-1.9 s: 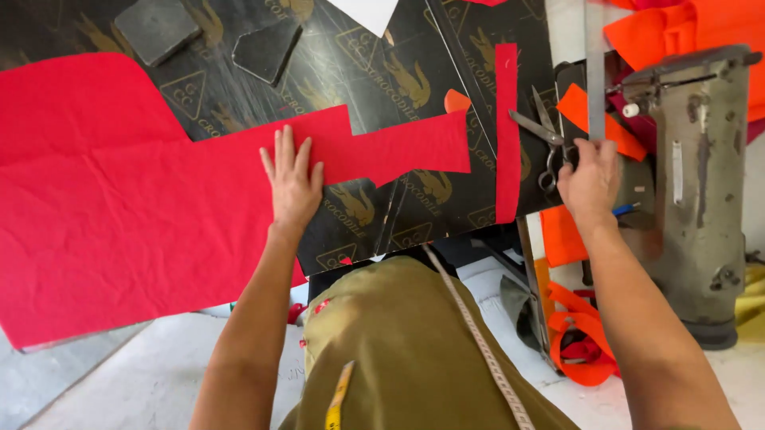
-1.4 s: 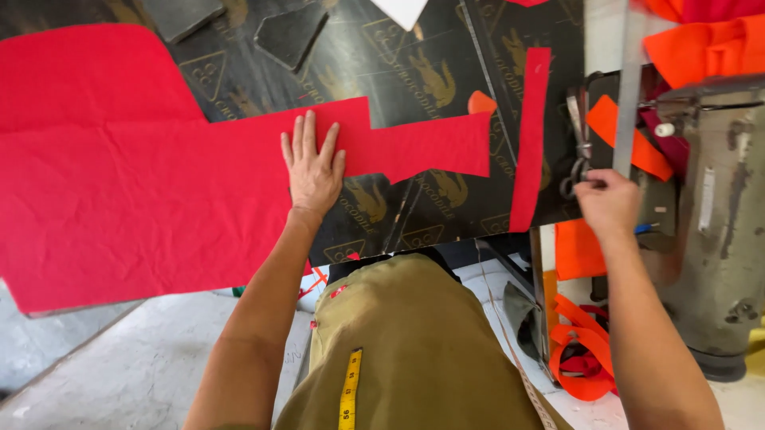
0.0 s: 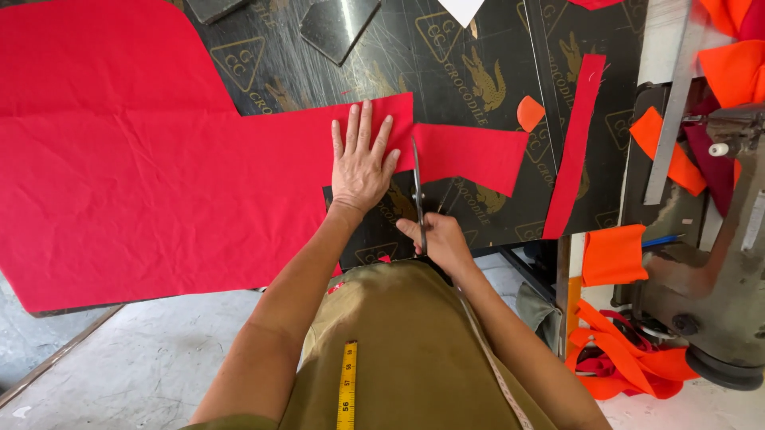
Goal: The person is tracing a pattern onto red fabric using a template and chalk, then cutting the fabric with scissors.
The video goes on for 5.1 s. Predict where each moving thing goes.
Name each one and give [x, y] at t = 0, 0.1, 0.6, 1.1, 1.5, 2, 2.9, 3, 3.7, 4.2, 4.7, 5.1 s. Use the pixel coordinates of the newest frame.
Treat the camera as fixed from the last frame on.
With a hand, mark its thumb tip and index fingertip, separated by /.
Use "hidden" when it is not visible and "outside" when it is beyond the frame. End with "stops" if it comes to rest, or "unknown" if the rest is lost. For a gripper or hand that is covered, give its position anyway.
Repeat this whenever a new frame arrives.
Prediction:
large red fabric sheet: [149, 173] [149, 173] [149, 173] [149, 173] [133, 160] [133, 83] [282, 173] stops
metal tailor's scissors: [420, 201] [414, 192] [417, 182] [419, 167] [472, 202] [466, 249] [525, 166] [552, 176] [517, 262] [487, 251] stops
small rectangular red fabric piece: hidden hidden [452, 154] [452, 154] [452, 154] [452, 154] [448, 200] [449, 192] [433, 179] [426, 174] stops
left hand: [399, 149]/[391, 115] [399, 149]/[389, 114] [397, 151]/[388, 115] [386, 152]/[375, 118] [188, 129]/[166, 113] [322, 67]/[300, 34] [438, 186]/[451, 168] [445, 180]/[451, 175] [442, 226]/[425, 178] [451, 235]/[420, 179] stops
right hand: [397, 223]/[415, 241] [394, 217]/[413, 234] [396, 204]/[413, 224] [398, 186]/[414, 205] [446, 227]/[466, 250] [451, 276]/[483, 296] [522, 207]/[544, 213] [545, 215]/[563, 226] [521, 291]/[538, 301] [481, 285]/[506, 287] [478, 286]/[502, 287] [476, 284]/[498, 289]

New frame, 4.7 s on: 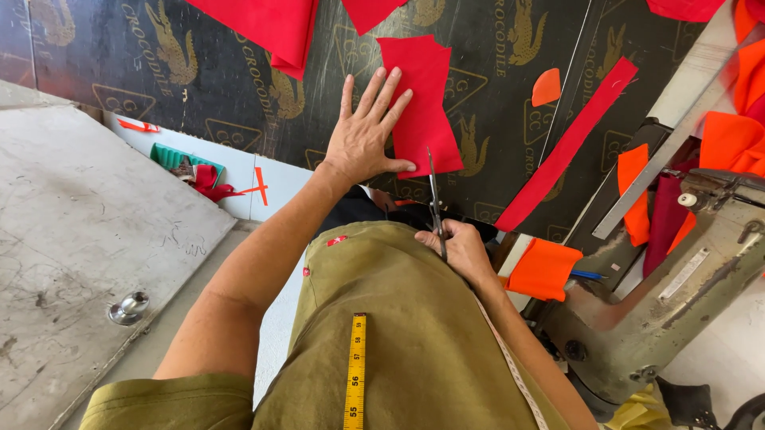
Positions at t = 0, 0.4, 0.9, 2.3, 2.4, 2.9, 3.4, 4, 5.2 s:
metal tailor's scissors: [436, 205] [435, 205] [429, 190] [422, 129] [422, 129] [435, 105] [430, 133] [467, 187] [497, 193]
small rectangular red fabric piece: [420, 106] [420, 106] [420, 106] [420, 106] [420, 106] [420, 106] [406, 123] [375, 78] [471, 150]
left hand: [415, 170]/[411, 89] [412, 170]/[410, 88] [411, 172]/[409, 88] [408, 171]/[406, 86] [408, 170]/[406, 86] [408, 173]/[406, 87] [418, 68]/[403, 58] [366, 49]/[362, 41] [470, 203]/[506, 151]
right hand: [416, 234]/[438, 247] [415, 233]/[434, 247] [407, 217]/[431, 233] [395, 156]/[416, 178] [396, 156]/[415, 178] [411, 135]/[427, 158] [418, 165]/[434, 174] [444, 213]/[447, 227] [439, 273]/[443, 241]

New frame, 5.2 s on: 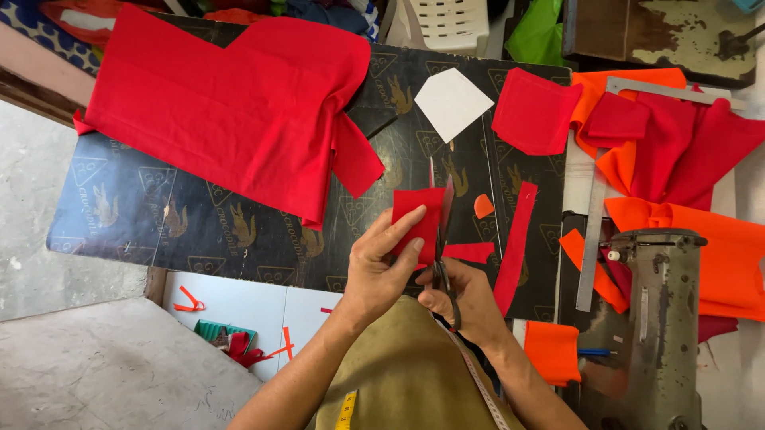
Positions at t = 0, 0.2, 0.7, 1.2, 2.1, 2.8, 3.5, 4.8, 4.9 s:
large red fabric sheet: [227, 113] [227, 113] [227, 113] [227, 113] [227, 113] [227, 113] [227, 113] [250, 117] [265, 121]
metal tailor's scissors: [439, 245] [440, 240] [457, 253] [469, 263] [470, 263] [501, 297] [556, 281] [552, 270] [552, 270]
small rectangular red fabric piece: [417, 225] [418, 226] [422, 226] [415, 237] [420, 236] [514, 208] [500, 237] stops
jagged red fabric scrap: [469, 252] [469, 252] [469, 252] [469, 252] [469, 252] [469, 252] [442, 262] hidden hidden
left hand: [416, 242]/[418, 208] [418, 242]/[420, 207] [415, 239]/[427, 202] [406, 246]/[433, 212] [414, 243]/[444, 218] [532, 195]/[550, 166] [508, 277]/[506, 262] [310, 212]/[308, 195] [208, 178]/[195, 172]
right hand: [417, 297]/[421, 287] [418, 293]/[424, 287] [439, 297]/[453, 305] [458, 311]/[477, 318] [462, 304]/[482, 311] [489, 324]/[503, 339] [535, 293]/[542, 314] [397, 237]/[404, 231] [310, 197]/[328, 196]

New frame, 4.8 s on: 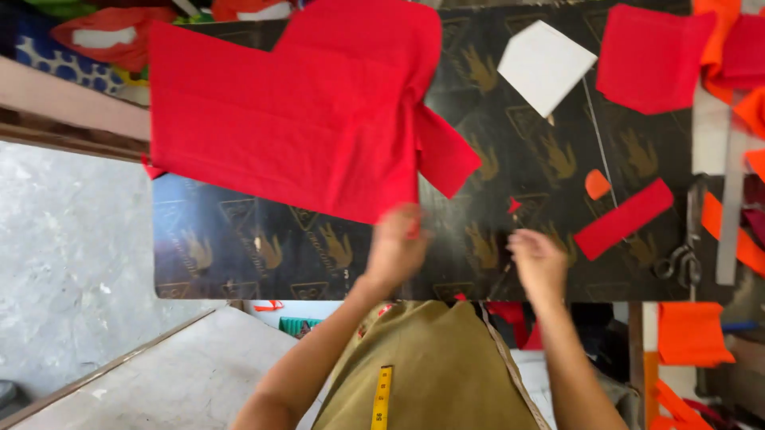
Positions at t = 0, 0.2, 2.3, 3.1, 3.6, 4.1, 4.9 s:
large red fabric sheet: [305, 119] [313, 118] [245, 135] stops
red fabric sleeve piece: hidden hidden outside outside [459, 258] [405, 190] [400, 191]
left hand: [427, 233]/[422, 216] [301, 208]/[285, 202] unknown
right hand: [514, 241]/[520, 231] [411, 211]/[426, 204] outside outside [517, 234]/[515, 240] [460, 248]/[471, 230] [427, 277]/[424, 276]

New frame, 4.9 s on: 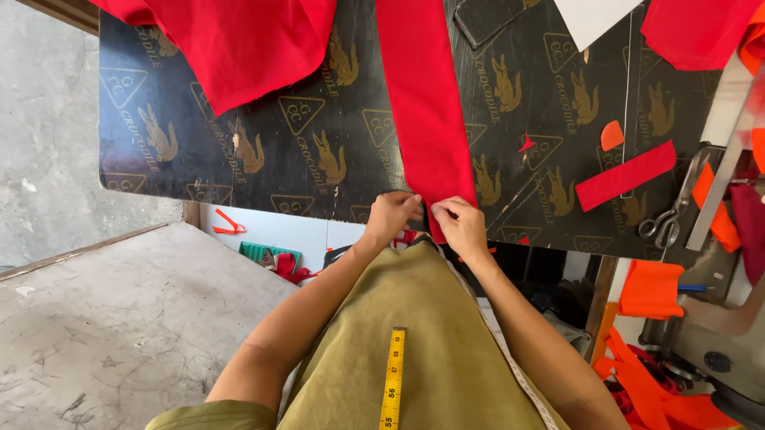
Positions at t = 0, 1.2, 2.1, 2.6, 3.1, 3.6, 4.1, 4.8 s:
red fabric sleeve piece: [424, 107] [423, 111] [431, 120] [429, 118] [433, 116] [429, 104] [433, 90] [430, 97]
left hand: [420, 198]/[419, 200] [421, 193]/[422, 198] [360, 210]/[357, 214] [402, 127]/[398, 89] [358, 230]/[369, 228] [366, 183]/[367, 181] [364, 138]/[358, 140] [356, 178]/[350, 181]
right hand: [434, 209]/[430, 208] [421, 207]/[424, 197] [487, 222]/[488, 219] [472, 125]/[473, 98] [469, 246]/[465, 240] [449, 247]/[454, 212] [469, 178]/[480, 170] [466, 193]/[478, 198]

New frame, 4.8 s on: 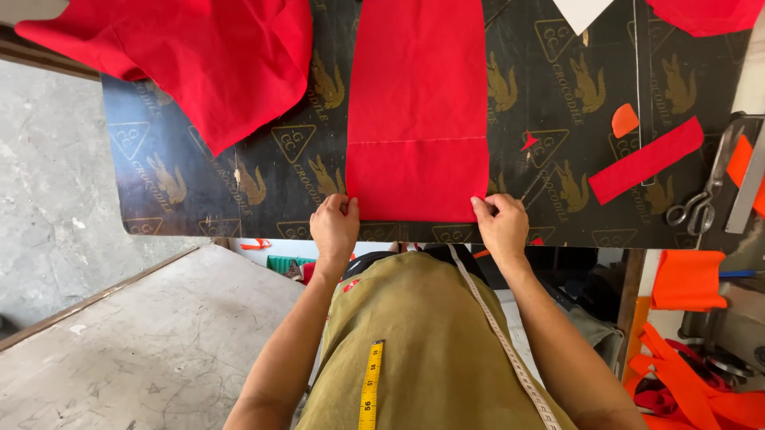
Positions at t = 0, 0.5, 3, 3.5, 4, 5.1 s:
red fabric sleeve piece: [418, 113] outside stops
left hand: [356, 202]/[350, 205] [409, 207]/[411, 184] unknown
right hand: [470, 203]/[483, 206] [430, 213]/[433, 188] outside outside outside outside

